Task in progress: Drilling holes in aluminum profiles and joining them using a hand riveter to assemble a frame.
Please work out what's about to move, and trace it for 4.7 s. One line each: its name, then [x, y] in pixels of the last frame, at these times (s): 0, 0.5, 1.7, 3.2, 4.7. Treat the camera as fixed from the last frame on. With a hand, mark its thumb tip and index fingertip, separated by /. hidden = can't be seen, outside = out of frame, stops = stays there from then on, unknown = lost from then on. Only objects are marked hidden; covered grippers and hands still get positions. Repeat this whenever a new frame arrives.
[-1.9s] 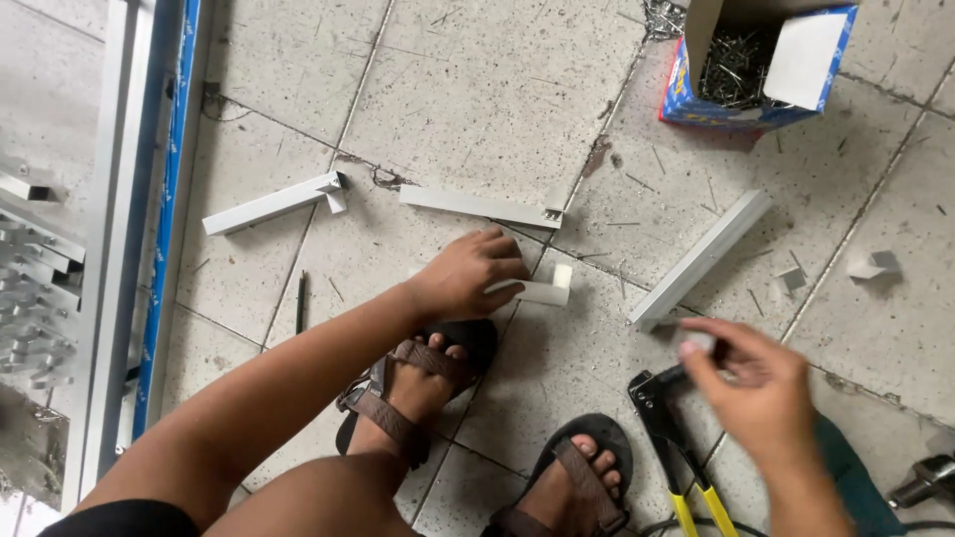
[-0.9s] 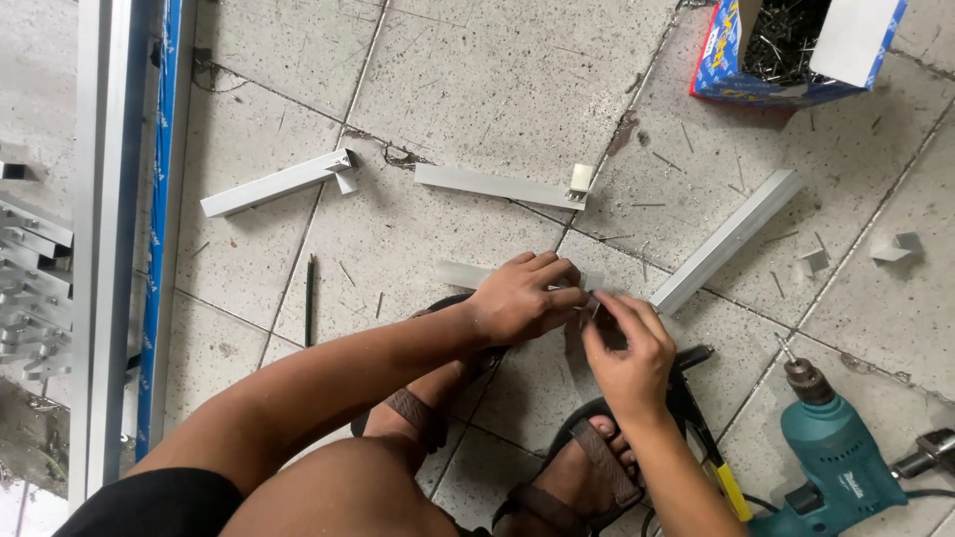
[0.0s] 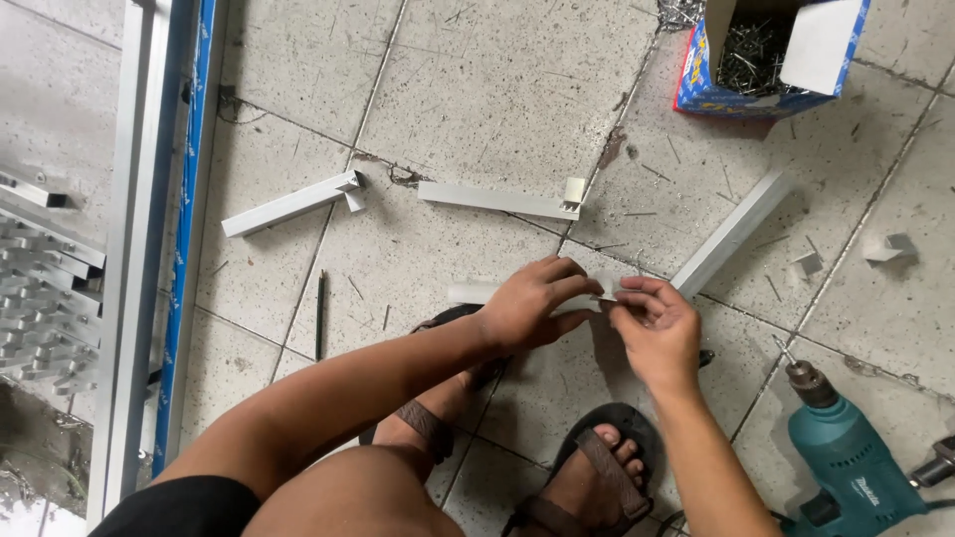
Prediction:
short aluminum square tube: [531, 297] [654, 328] [584, 287] [627, 311] [623, 309]
small aluminum angle bracket: hidden [628, 280] [511, 282] [548, 288] [543, 288]
left hand: [591, 310]/[596, 289] [608, 325]/[592, 265] [510, 269]/[511, 266] [546, 278]/[561, 265] [543, 283]/[560, 266]
right hand: [615, 310]/[625, 282] [652, 282]/[641, 244] [587, 300]/[575, 272] [571, 290]/[570, 287] [571, 292]/[572, 290]

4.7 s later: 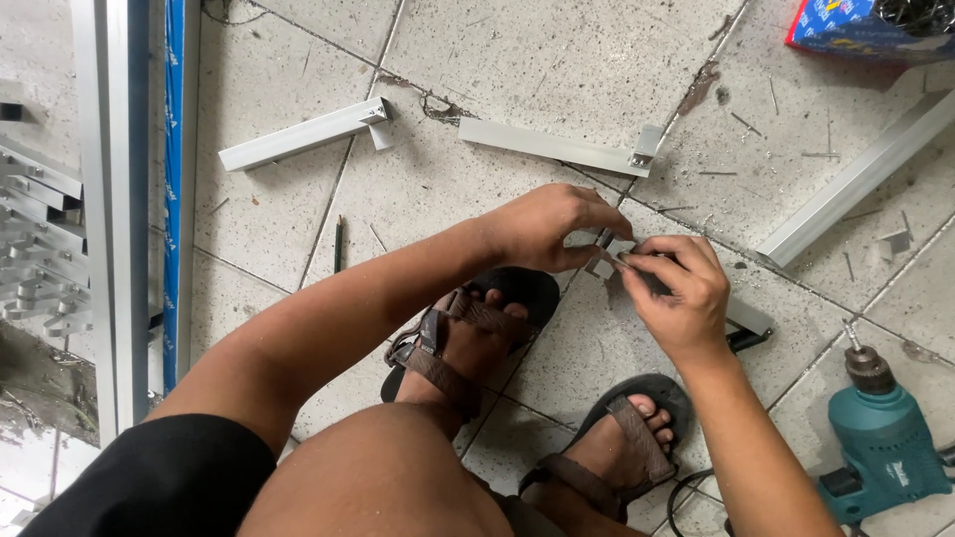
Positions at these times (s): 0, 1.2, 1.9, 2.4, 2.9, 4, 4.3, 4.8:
short aluminum square tube: [695, 291] [706, 287] [697, 300] [674, 292] [678, 293] [673, 275] stops
small aluminum angle bracket: [601, 261] hidden hidden [593, 279] [595, 280] [593, 270] stops
teal electric drill: [883, 447] [883, 447] [936, 491] hidden hidden [675, 329] stops
left hand: [601, 254]/[625, 237] [619, 252]/[614, 253] [610, 265]/[605, 265] [605, 263]/[601, 266] [599, 267]/[605, 261] [591, 266]/[606, 249] stops

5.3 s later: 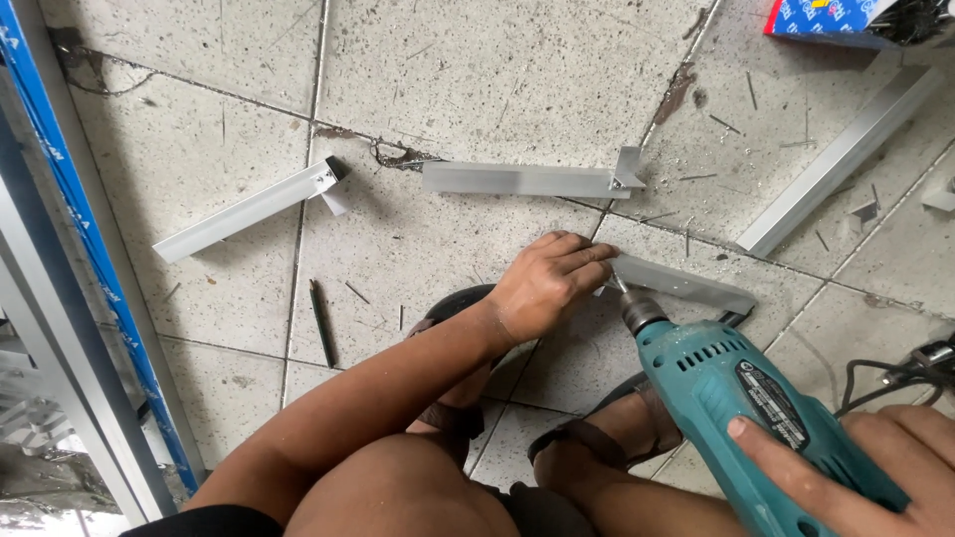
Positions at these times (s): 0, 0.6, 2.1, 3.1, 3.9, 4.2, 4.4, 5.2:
short aluminum square tube: [683, 285] [683, 283] [696, 266] [678, 229] stops
small aluminum angle bracket: [601, 289] [599, 286] hidden [596, 247] stops
teal electric drill: [751, 421] [748, 414] hidden [853, 341] stops
black hand riveter with yellow grips: [719, 329] [719, 329] [719, 329] [708, 319] [583, 345] [498, 343] [526, 347] [545, 333]
left hand: [598, 281]/[609, 264] [598, 279]/[607, 266] [642, 270]/[640, 265] [663, 369]/[675, 347] [649, 444]/[624, 408] [581, 415]/[559, 381] [612, 425]/[592, 394] [635, 409]/[613, 400]

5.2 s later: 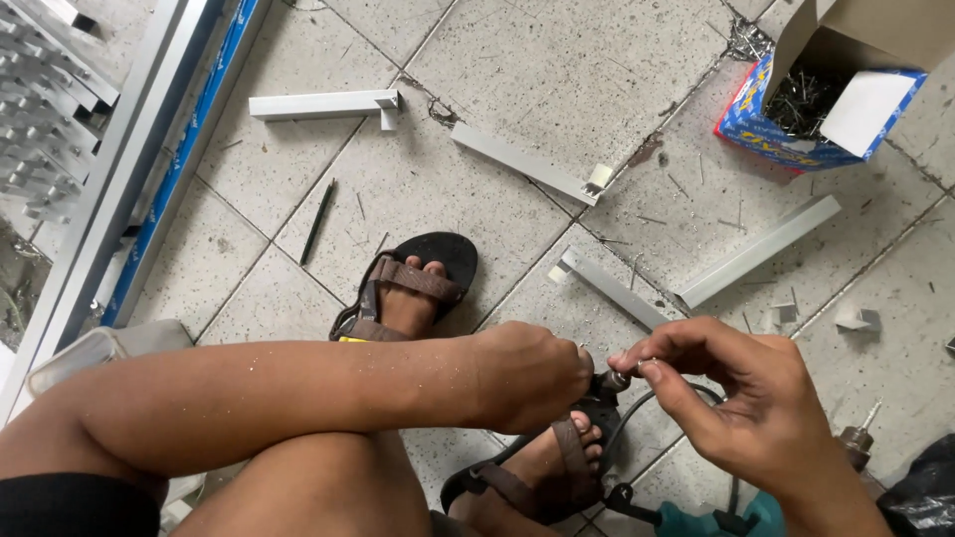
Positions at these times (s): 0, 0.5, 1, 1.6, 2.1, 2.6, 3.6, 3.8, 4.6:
short aluminum square tube: [624, 298] [624, 298] [624, 298] [624, 298] [544, 220] [534, 228] [562, 229] [571, 224] [595, 231]
black hand riveter with yellow grips: [507, 376] [706, 333] [791, 389] [606, 367] [599, 362] [603, 357] [594, 342] [593, 349] [603, 366]
silver blind rivet: [634, 368] [649, 264] [838, 327] [566, 280] hidden hidden hidden hidden hidden
left hand: [554, 398]/[539, 391] [706, 373]/[654, 355] [769, 410]/[738, 372] [540, 271]/[550, 242] [549, 264]/[549, 257] [547, 265]/[541, 260] [555, 317]/[577, 298] [550, 317]/[575, 300] [564, 328]/[587, 307]
right hand: [654, 381]/[646, 363] [593, 450]/[627, 377] [573, 411]/[594, 337] [616, 405]/[587, 418] [611, 398]/[584, 415] [603, 386]/[606, 415] [604, 436]/[629, 393] [614, 456]/[643, 460] [617, 455]/[631, 445]

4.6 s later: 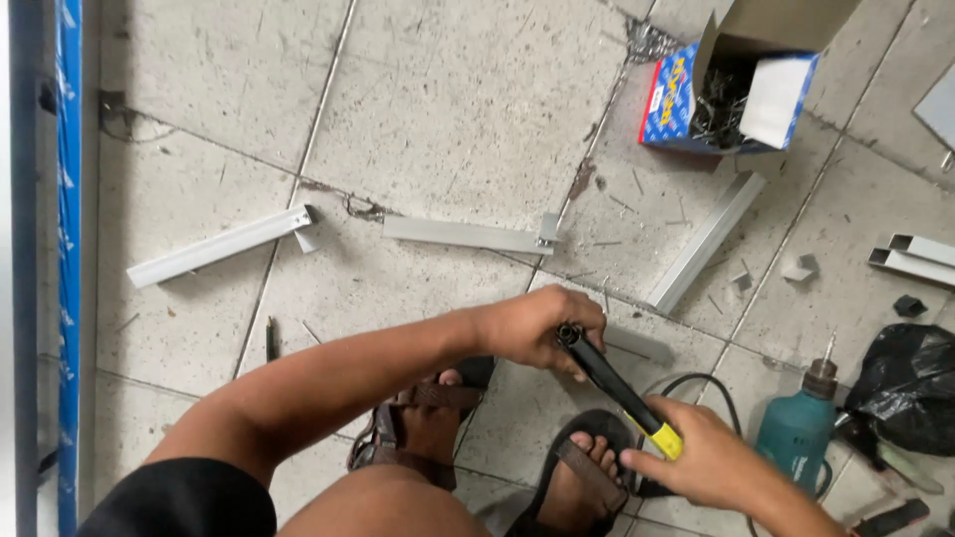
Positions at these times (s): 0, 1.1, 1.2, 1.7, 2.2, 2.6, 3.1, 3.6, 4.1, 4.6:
short aluminum square tube: [618, 339] [623, 394] [609, 398] [663, 376] [665, 355] [639, 333] [637, 327] stops
small aluminum angle bracket: hidden hidden hidden hidden [581, 317] [571, 307] [558, 306] stops
black hand riveter with yellow grips: [616, 388] [652, 381] [731, 416] [764, 343] [719, 343] stops
left hand: [573, 374]/[589, 349] [612, 363]/[623, 343] [653, 362]/[682, 337] [569, 374]/[582, 351] [577, 320]/[582, 302] [568, 309]/[574, 300] [566, 326]/[573, 301] [554, 326]/[563, 302] stops
right hand: [651, 451]/[655, 432] [663, 429]/[686, 394] [754, 482]/[763, 442] [746, 392]/[753, 390] [594, 321]/[601, 299] [578, 310]/[584, 293] stops

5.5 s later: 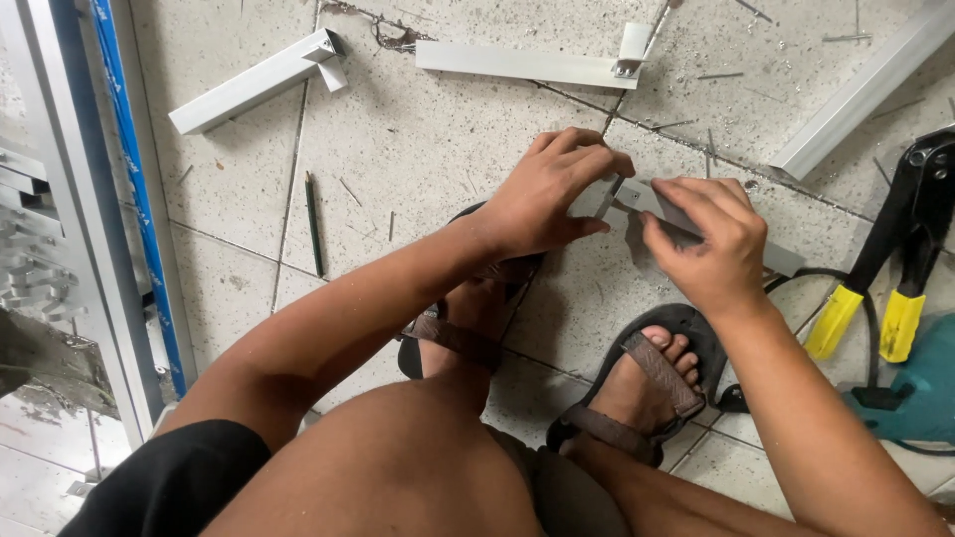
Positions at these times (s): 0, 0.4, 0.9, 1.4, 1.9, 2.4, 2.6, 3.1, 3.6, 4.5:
small aluminum angle bracket: [603, 197] [599, 185] [599, 202] [602, 205] [605, 209] [596, 208] [598, 215] [608, 218] [607, 219] [604, 195]
left hand: [605, 230]/[629, 173] [618, 205]/[628, 168] [618, 205]/[625, 176] [616, 203]/[625, 181] [620, 206]/[624, 184] [619, 231]/[631, 190] [610, 234]/[625, 197] [616, 233]/[619, 201] [621, 234]/[619, 198] [606, 228]/[642, 167]
right hand: [650, 212]/[656, 184] [643, 210]/[645, 186] [626, 203]/[626, 200] [621, 203]/[625, 202] [626, 204]/[630, 205] [628, 215]/[639, 191] [631, 211]/[636, 189] [631, 205]/[629, 200] [635, 207]/[629, 198] outside

